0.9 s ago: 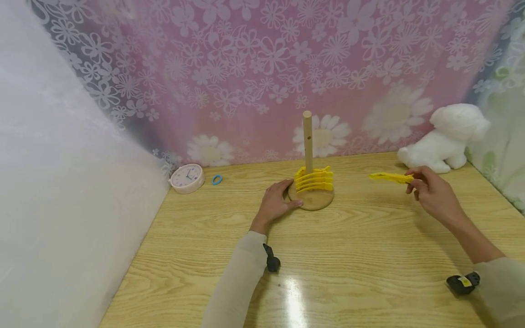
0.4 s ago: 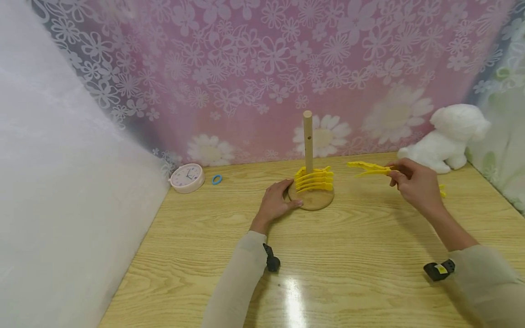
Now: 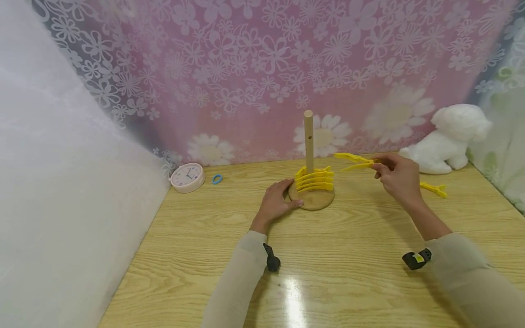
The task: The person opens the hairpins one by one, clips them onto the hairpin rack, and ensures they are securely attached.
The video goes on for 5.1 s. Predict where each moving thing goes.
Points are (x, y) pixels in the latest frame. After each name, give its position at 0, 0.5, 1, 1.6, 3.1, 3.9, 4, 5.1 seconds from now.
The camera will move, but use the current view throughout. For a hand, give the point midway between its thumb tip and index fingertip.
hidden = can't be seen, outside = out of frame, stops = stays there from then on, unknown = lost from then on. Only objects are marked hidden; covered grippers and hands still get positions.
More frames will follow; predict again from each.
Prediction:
yellow hair clip: (358, 161) (335, 159) (321, 161) (313, 164) stops
right hand: (377, 163) (356, 158) (341, 158) (331, 160) (345, 168) (409, 179) (417, 181) (439, 188)

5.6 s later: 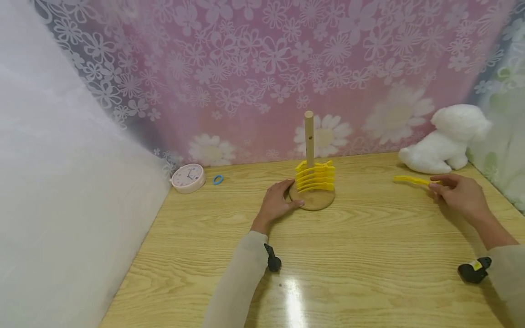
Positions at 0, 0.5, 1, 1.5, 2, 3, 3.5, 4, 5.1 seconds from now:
yellow hair clip: (418, 181) (400, 166) (370, 156) (340, 153) (319, 156) (315, 160) stops
right hand: (434, 182) (416, 167) (389, 156) (359, 151) (336, 151) (328, 155) (329, 158) (353, 150) (371, 143)

